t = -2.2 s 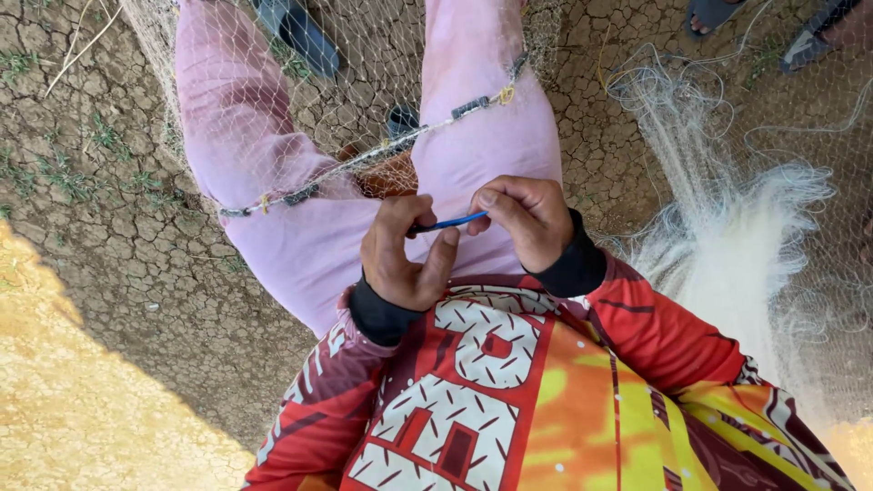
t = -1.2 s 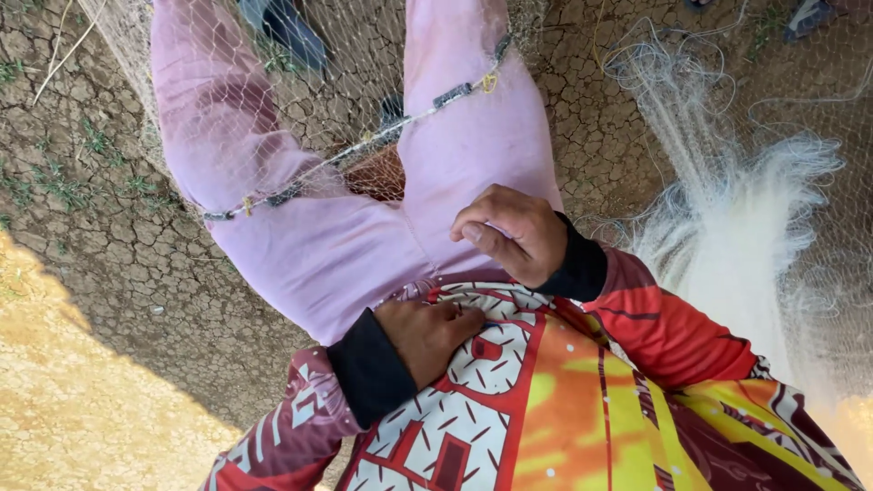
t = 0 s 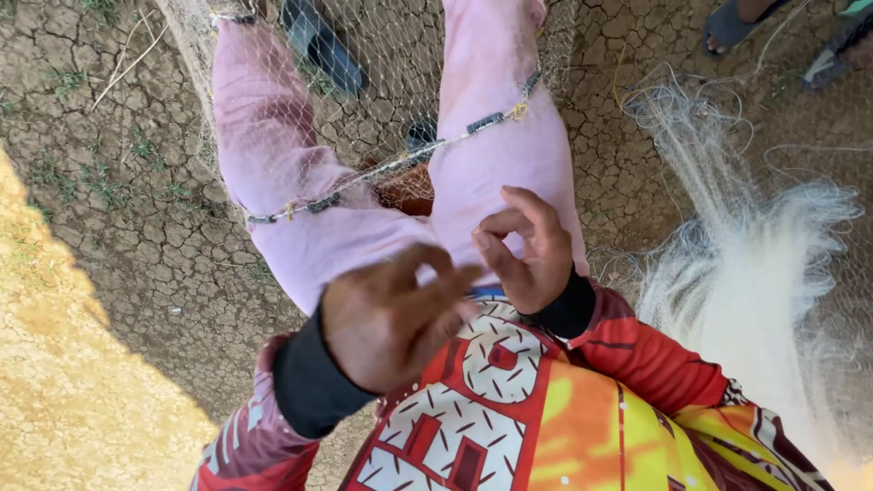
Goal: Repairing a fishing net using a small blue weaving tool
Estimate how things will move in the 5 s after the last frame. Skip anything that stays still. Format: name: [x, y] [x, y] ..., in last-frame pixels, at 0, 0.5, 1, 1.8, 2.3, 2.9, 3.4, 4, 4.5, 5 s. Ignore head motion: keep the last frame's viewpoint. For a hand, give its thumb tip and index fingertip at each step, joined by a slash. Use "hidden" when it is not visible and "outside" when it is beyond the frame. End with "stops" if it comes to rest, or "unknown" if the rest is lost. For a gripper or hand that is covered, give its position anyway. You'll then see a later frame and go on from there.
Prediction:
blue netting needle: [477, 292] [450, 226] [473, 197] [319, 241] [454, 338] [448, 218] [445, 219] [444, 223] [472, 224] [420, 279]
fishing net with weighted line: [375, 130] [350, 126] [353, 128] [355, 134] [351, 133] [341, 135] [336, 138] [335, 138] [340, 131] [350, 126]
left hand: [470, 311]/[472, 280] [439, 234]/[444, 216] [473, 205]/[464, 195] [318, 258]/[324, 230] [439, 334]/[455, 325] [438, 227]/[448, 216] [435, 229]/[447, 218] [433, 229]/[446, 221] [469, 238]/[466, 212] [423, 298]/[431, 270]
right hand: [484, 240]/[506, 191] [481, 232]/[510, 164] [473, 213]/[501, 159] [462, 212]/[467, 177] [463, 251]/[457, 257] [492, 245]/[489, 245] [487, 243]/[484, 244] [483, 242]/[482, 244] [478, 250]/[478, 249] [476, 254]/[471, 254]

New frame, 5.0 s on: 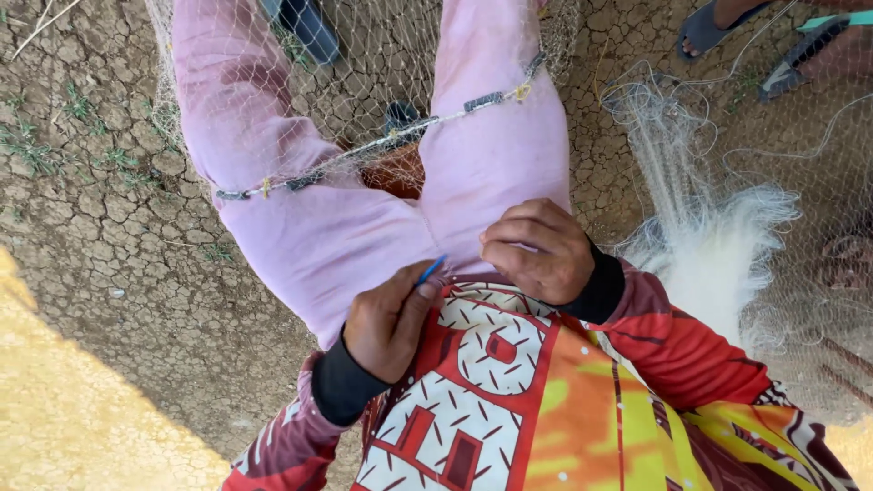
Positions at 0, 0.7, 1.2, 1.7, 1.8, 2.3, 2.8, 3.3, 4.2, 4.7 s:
blue netting needle: [428, 273] [454, 239] [432, 320] [476, 303] [484, 314] [490, 316] [467, 279] [462, 237] [489, 225] [403, 264]
fishing net with weighted line: [371, 106] [364, 116] [346, 127] [356, 122] [355, 121] [369, 119] [361, 121] stops
left hand: [431, 293]/[440, 264] [440, 248]/[444, 235] [428, 302]/[449, 271] [450, 318]/[467, 303] [456, 322]/[474, 310] [459, 328]/[483, 310] [452, 292]/[455, 267] [443, 244]/[444, 232] [475, 243]/[472, 199] [408, 291]/[414, 261]
right hand: [488, 252]/[480, 252] [497, 225]/[491, 239] [490, 215]/[478, 226] [494, 259]/[479, 262] [497, 266]/[484, 273] [498, 268]/[489, 273] [492, 249]/[517, 194] [497, 239]/[522, 172] [490, 238]/[526, 172] [477, 237]/[489, 201]

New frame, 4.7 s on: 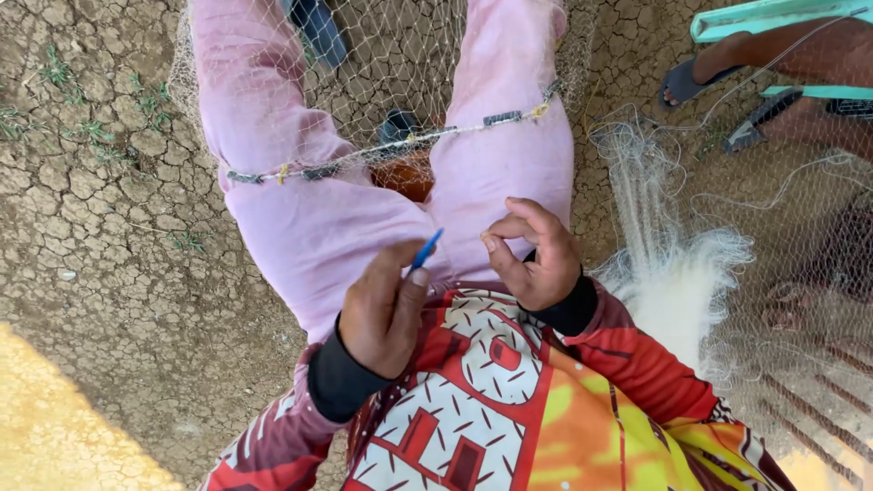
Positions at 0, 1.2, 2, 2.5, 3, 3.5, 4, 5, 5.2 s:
blue netting needle: [424, 252] [483, 252] [509, 395] [456, 239] [477, 232] [380, 226] [476, 253] [484, 328] [491, 336]
fishing net with weighted line: [389, 109] [396, 111] [392, 84] [374, 94] [365, 103] [375, 67] [357, 12] [373, 85] [383, 86]
left hand: [427, 280]/[435, 251] [471, 242]/[471, 238] [493, 385]/[499, 376] [440, 245]/[447, 238] [464, 245]/[466, 212] [386, 250]/[389, 227] [468, 279]/[478, 259] [458, 324]/[466, 319] [462, 332]/[473, 320]
right hand: [489, 237]/[508, 204] [505, 269]/[496, 267] [486, 245]/[486, 242] [490, 230]/[483, 251] [497, 223]/[495, 233] [501, 207]/[497, 209] [508, 208]/[508, 198] [486, 263]/[478, 247] [488, 260]/[487, 245]

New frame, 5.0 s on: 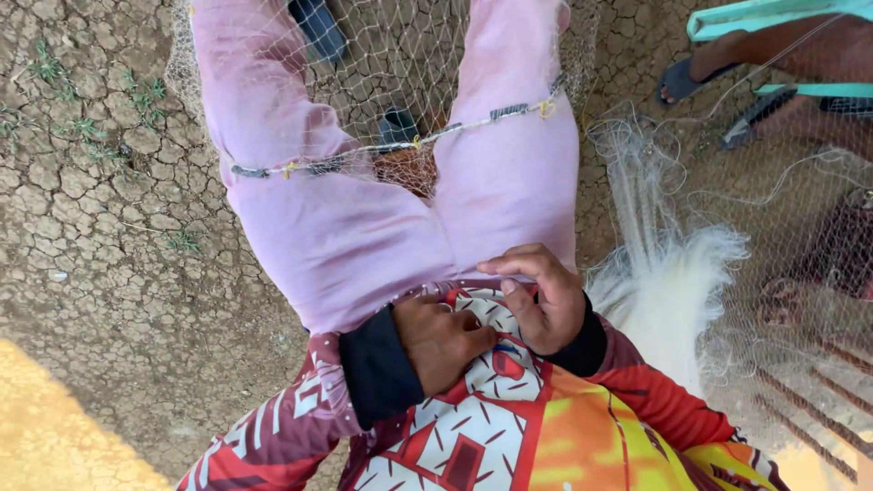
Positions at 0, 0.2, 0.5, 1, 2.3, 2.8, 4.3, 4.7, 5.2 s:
blue netting needle: [502, 346] [510, 355] [512, 357] [464, 262] [427, 272] [456, 307] [504, 268] [421, 283] [503, 397]
fishing net with weighted line: [393, 109] [402, 108] [396, 107] [401, 111] [381, 118] [378, 120] [391, 122] [399, 121] [389, 115]
left hand: [476, 343]/[483, 337] [481, 351]/[491, 339] [482, 356]/[502, 343] [449, 269]/[452, 246] [424, 279]/[438, 253] [440, 317]/[451, 300] [479, 269]/[500, 240] [429, 308]/[430, 284] [482, 382]/[486, 360]
right hand: [505, 284]/[498, 267] [506, 280]/[505, 265] [495, 275]/[505, 262] [506, 250]/[526, 205] [479, 243]/[509, 199] [472, 257]/[467, 256] [502, 279]/[505, 271] [499, 278]/[489, 268] [485, 246]/[483, 240]

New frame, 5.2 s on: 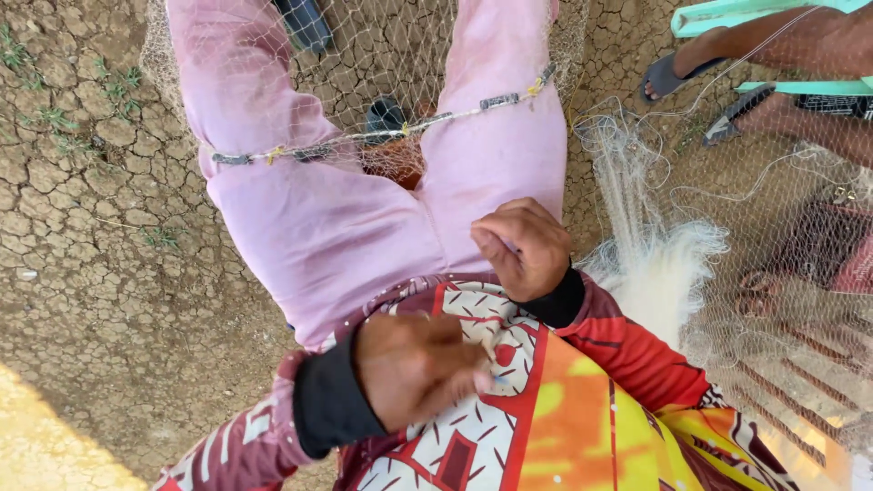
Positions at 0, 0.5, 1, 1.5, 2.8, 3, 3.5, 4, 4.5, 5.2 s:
blue netting needle: [496, 381] [462, 228] [481, 233] [418, 316] [492, 389] [494, 390] [432, 199] [443, 229] [447, 227] [445, 210]
fishing net with weighted line: [379, 98] [372, 100] [378, 102] [384, 97] [399, 97] [388, 93] [378, 99] [369, 95] [371, 95] [380, 94]
left hand: [476, 366]/[479, 345] [443, 231]/[450, 220] [477, 238]/[481, 210] [409, 328]/[432, 290] [471, 366]/[469, 366] [472, 368]/[471, 366] [421, 202]/[405, 164] [435, 228]/[432, 211] [434, 223]/[429, 201] [419, 207]/[421, 170]
right hand: [477, 231]/[475, 226] [489, 217]/[482, 239] [476, 220]/[474, 227] [477, 217]/[478, 211] [476, 253]/[488, 235] [465, 245]/[495, 224] [487, 232]/[514, 157] [481, 229]/[503, 157] [478, 228]/[500, 156] [464, 222]/[503, 145]

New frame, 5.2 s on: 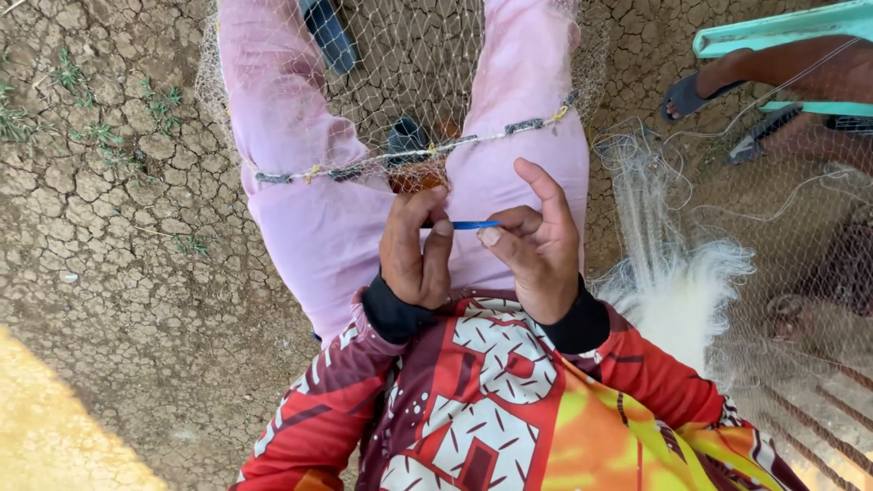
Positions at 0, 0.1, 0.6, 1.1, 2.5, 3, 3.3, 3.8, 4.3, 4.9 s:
blue netting needle: [467, 225] [469, 224] [460, 224] [494, 219] [302, 304] [366, 370] [412, 261] [419, 238] [456, 254] [388, 261]
fishing net with weighted line: [409, 116] [414, 116] [412, 132] [394, 140] [383, 145] [409, 133] [380, 137] [394, 138] [399, 138] [388, 129]
left hand: [443, 222]/[447, 188] [443, 223]/[445, 192] [437, 212]/[435, 190] [485, 235]/[483, 200] [303, 314]/[308, 296] [371, 381]/[374, 352] [386, 269]/[390, 253] [436, 241]/[435, 226] [441, 252]/[448, 228] [404, 290]/[412, 261]
right hand: [484, 237]/[522, 165] [487, 236]/[525, 165] [490, 239]/[526, 171] [484, 236]/[524, 186] [474, 241]/[477, 224] [473, 284]/[468, 284] [493, 277]/[486, 274] [499, 276]/[490, 269] [498, 259]/[493, 256] [474, 256]/[469, 251]

